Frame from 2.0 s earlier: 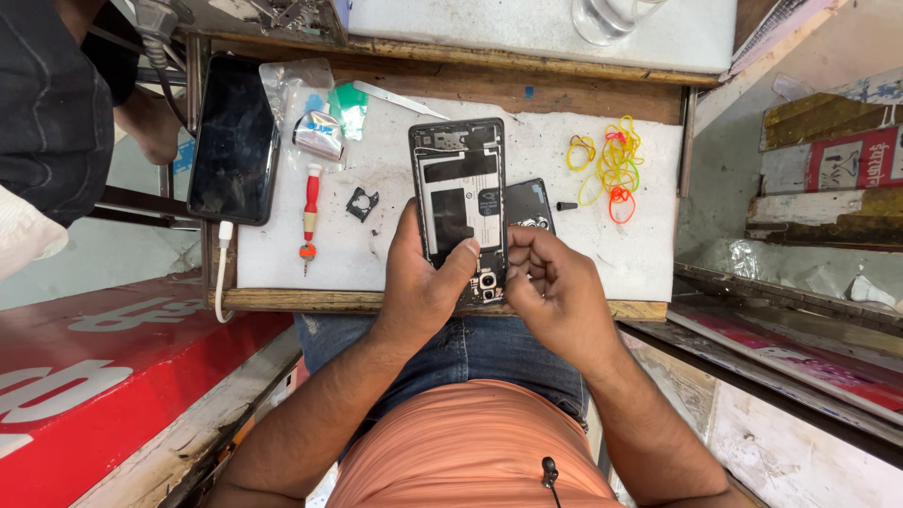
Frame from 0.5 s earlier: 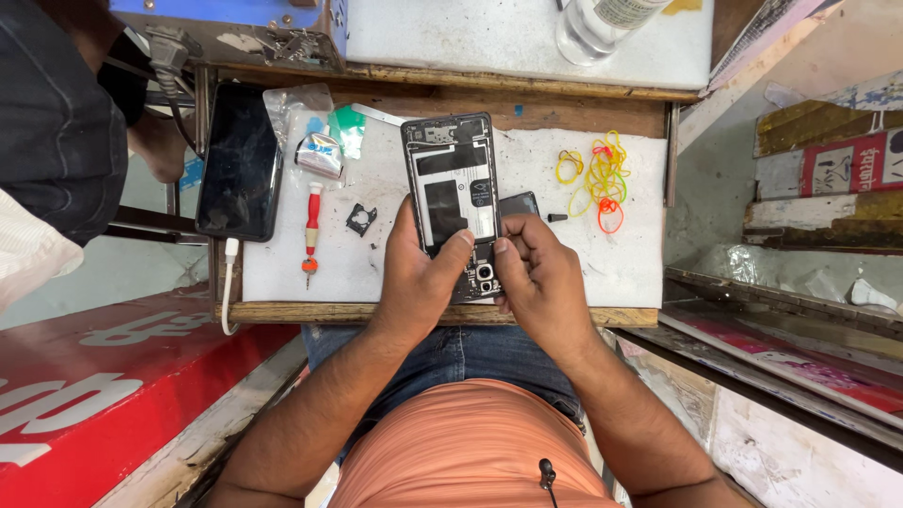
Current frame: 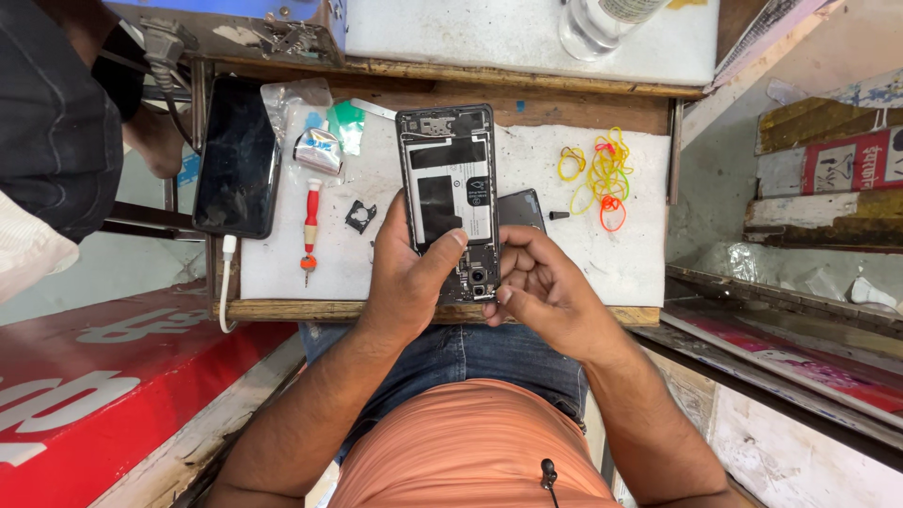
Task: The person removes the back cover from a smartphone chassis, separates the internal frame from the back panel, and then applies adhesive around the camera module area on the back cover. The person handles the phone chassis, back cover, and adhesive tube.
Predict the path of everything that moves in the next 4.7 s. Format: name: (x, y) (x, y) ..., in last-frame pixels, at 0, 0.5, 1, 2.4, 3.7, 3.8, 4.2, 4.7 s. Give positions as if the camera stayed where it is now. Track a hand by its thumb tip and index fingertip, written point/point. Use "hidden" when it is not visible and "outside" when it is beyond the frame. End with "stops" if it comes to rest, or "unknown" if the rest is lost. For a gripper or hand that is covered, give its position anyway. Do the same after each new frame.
opened smartphone chassis: (450, 203) (447, 202) (423, 181) (416, 192) (410, 208) stops
left hand: (459, 234)/(456, 194) (456, 230)/(451, 191) (440, 217)/(425, 178) (440, 233)/(410, 186) (447, 247)/(403, 206) (448, 246)/(404, 205) stops
right hand: (504, 284)/(495, 237) (503, 292)/(490, 236) (498, 274)/(484, 234) (507, 266)/(481, 242) (505, 257)/(495, 227) (502, 260)/(493, 227) (508, 251)/(493, 225) (506, 251)/(492, 223)

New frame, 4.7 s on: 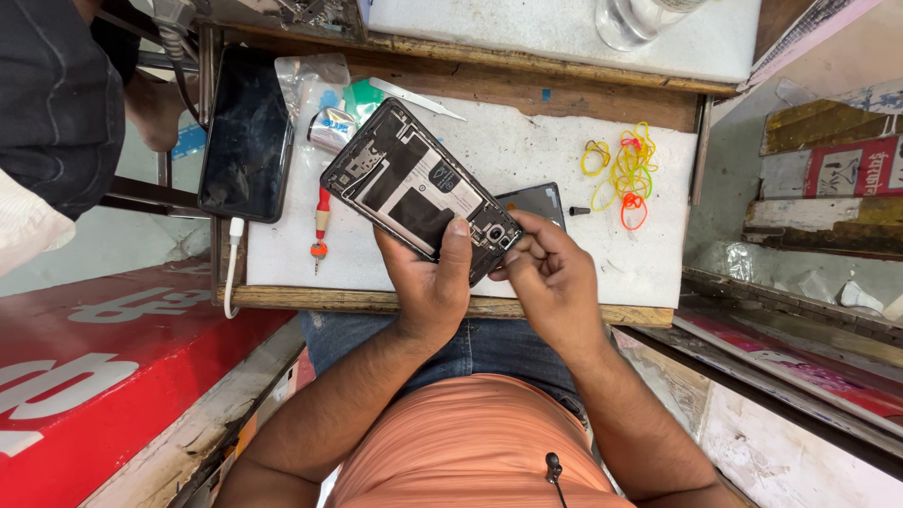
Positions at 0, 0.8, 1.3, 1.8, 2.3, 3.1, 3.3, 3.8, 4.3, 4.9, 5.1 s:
opened smartphone chassis: (423, 193) (430, 200) (427, 196) (430, 200) (428, 191) (429, 201) (433, 207) (432, 195) (444, 204) (446, 202) (441, 197)
left hand: (461, 231)/(415, 186) (469, 240)/(429, 197) (464, 236)/(416, 189) (470, 241)/(428, 196) (464, 229)/(419, 184) (466, 241)/(422, 194) (471, 247)/(430, 204) (462, 236)/(428, 186) (475, 245)/(448, 198) (476, 242)/(450, 197) (463, 231)/(438, 182)
right hand: (518, 245)/(505, 216) (524, 242)/(506, 221) (518, 250)/(507, 219) (516, 249)/(507, 220) (507, 261)/(508, 216) (531, 249)/(512, 226) (529, 247)/(508, 231) (544, 247)/(520, 236) (531, 263)/(526, 250) (535, 254)/(538, 250) (548, 254)/(546, 262)

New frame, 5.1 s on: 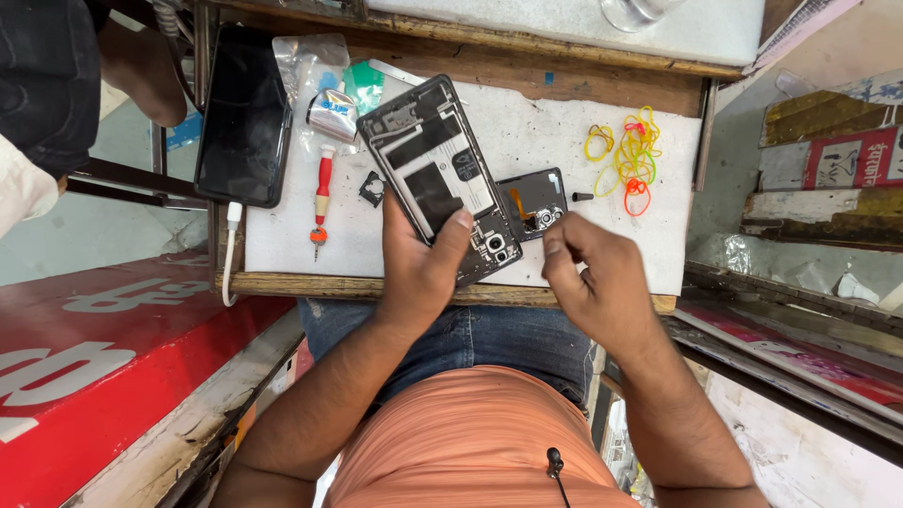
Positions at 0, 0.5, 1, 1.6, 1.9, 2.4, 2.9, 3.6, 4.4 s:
opened smartphone chassis: (442, 183) (447, 191) (445, 186) (457, 190) (460, 193) stops
left hand: (464, 218)/(439, 169) (477, 232)/(450, 179) (475, 226)/(446, 174) (473, 222)/(457, 174) (477, 224)/(462, 176) (481, 225)/(468, 175) stops
right hand: (549, 242)/(548, 250) (527, 255)/(530, 244) (547, 242)/(550, 241) (531, 255)/(519, 224) (533, 267)/(521, 226) (529, 258)/(518, 226) stops

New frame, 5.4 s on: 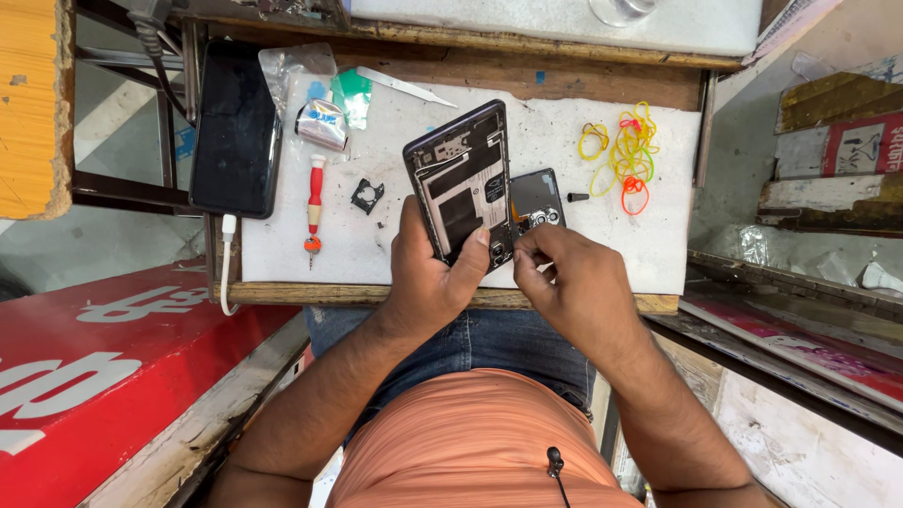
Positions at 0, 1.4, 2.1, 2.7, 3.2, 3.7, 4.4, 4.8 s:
opened smartphone chassis: (463, 193) (503, 226) (513, 240) (443, 197) (505, 240) (487, 237) (530, 261) (647, 273)
dark phone back cover with orange flex cable: (532, 200) (532, 200) (532, 200) (532, 200) (532, 200) (532, 200) (532, 200) (490, 216)
left hand: (481, 234)/(457, 200) (493, 274)/(482, 214) (497, 284)/(486, 219) (468, 242)/(445, 185) (503, 266)/(478, 241) (489, 254)/(461, 233) (501, 276)/(508, 244) (476, 254)/(482, 182)
right hand: (520, 258)/(524, 248) (531, 290)/(534, 288) (522, 291)/(508, 292) (513, 280)/(501, 265) (516, 259)/(510, 255) (529, 256)/(533, 262) (587, 247)/(562, 232) (710, 264)/(690, 251)

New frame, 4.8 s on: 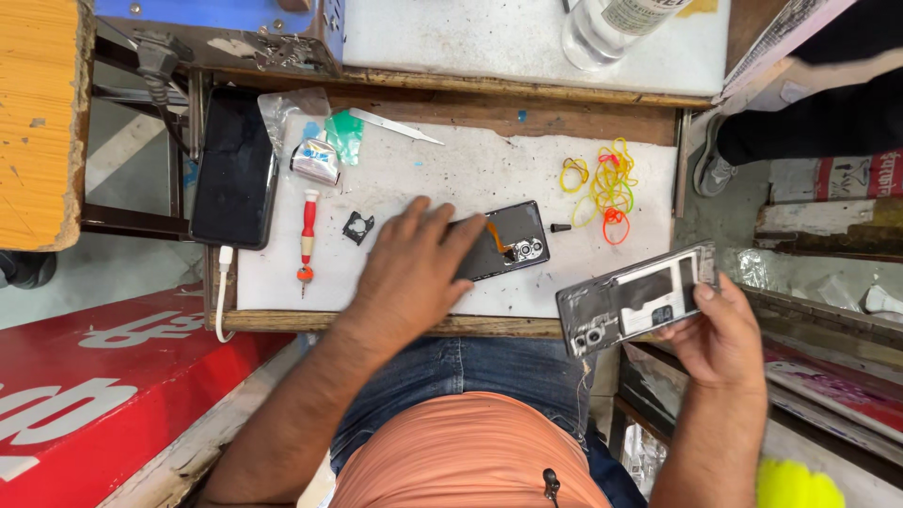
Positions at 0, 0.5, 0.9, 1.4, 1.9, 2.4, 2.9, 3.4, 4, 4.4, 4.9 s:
opened smartphone chassis: (638, 299) (532, 278) (544, 196) (501, 247) (514, 227) (473, 231) (458, 252) (487, 253) stops
dark phone back cover with orange flex cable: (481, 244) (407, 179) (361, 178) (400, 188) (458, 220) (444, 201) (410, 207) (466, 189) (476, 175) stops
rolled-up adhesive tube: (316, 162) (316, 162) (316, 162) (316, 162) (316, 162) (316, 162) (316, 162) (316, 162) (316, 164) (302, 162) (351, 260)
left hand: (468, 281)/(472, 212) (404, 234)/(377, 155) (366, 238)/(308, 152) (397, 245)/(353, 160) (461, 269)/(422, 206) (447, 242)/(405, 184) (419, 258)/(369, 189) (449, 237)/(449, 166) (350, 173)/(314, 127) (317, 175)/(303, 144) (381, 254)/(350, 256)
right hand: (700, 289)/(680, 276) (595, 256)/(576, 237) (601, 196)/(582, 180) (546, 270)/(555, 226) (522, 288)/(536, 285) (510, 282)/(473, 253) (492, 251)/(443, 236) (573, 221)/(571, 189) (624, 234)/(610, 229) (575, 289)/(557, 280) (565, 237)/(557, 226)

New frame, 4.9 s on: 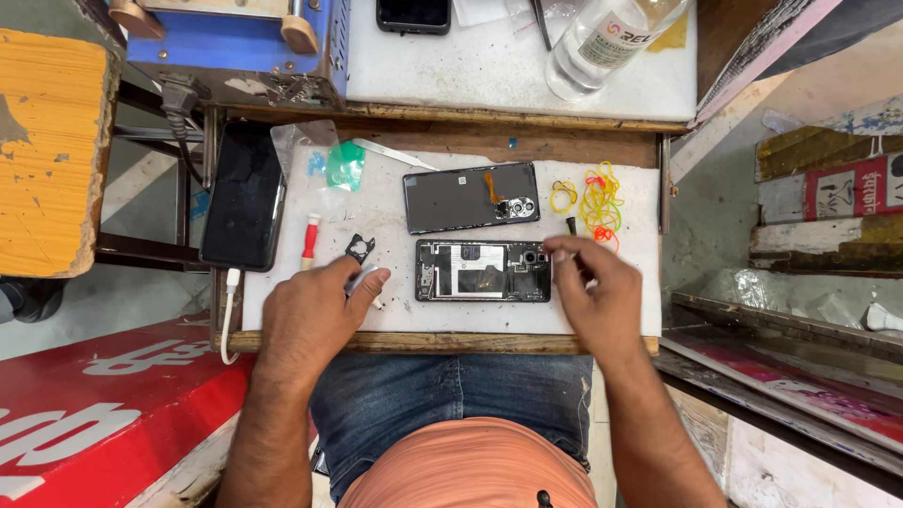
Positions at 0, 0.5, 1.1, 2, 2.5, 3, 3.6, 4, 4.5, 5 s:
dark phone back cover with orange flex cable: (471, 198) (471, 198) (471, 198) (471, 198) (471, 198) (471, 198) (477, 197) (475, 196) (474, 178) (485, 174)
rolled-up adhesive tube: (353, 282) (352, 277) (352, 277) (357, 282) (402, 307) (432, 316) (446, 186) (421, 181) (401, 173) (377, 204)
left hand: (381, 276)/(351, 279) (473, 238)/(483, 209) (467, 238)/(494, 213) (370, 301)/(351, 261) (411, 318)/(397, 290) (420, 311)/(414, 291) (438, 173)/(445, 175) (410, 172)/(428, 177) (381, 156)/(409, 166) (384, 219)/(394, 199)
right hand: (560, 256)/(551, 245) (552, 217)/(541, 200) (551, 219)/(538, 203) (584, 219)/(570, 211) (441, 340)/(439, 305) (463, 321)/(469, 327) (544, 210)/(544, 179) (555, 203)/(551, 156) (511, 198)/(547, 140) (497, 178)/(515, 123)

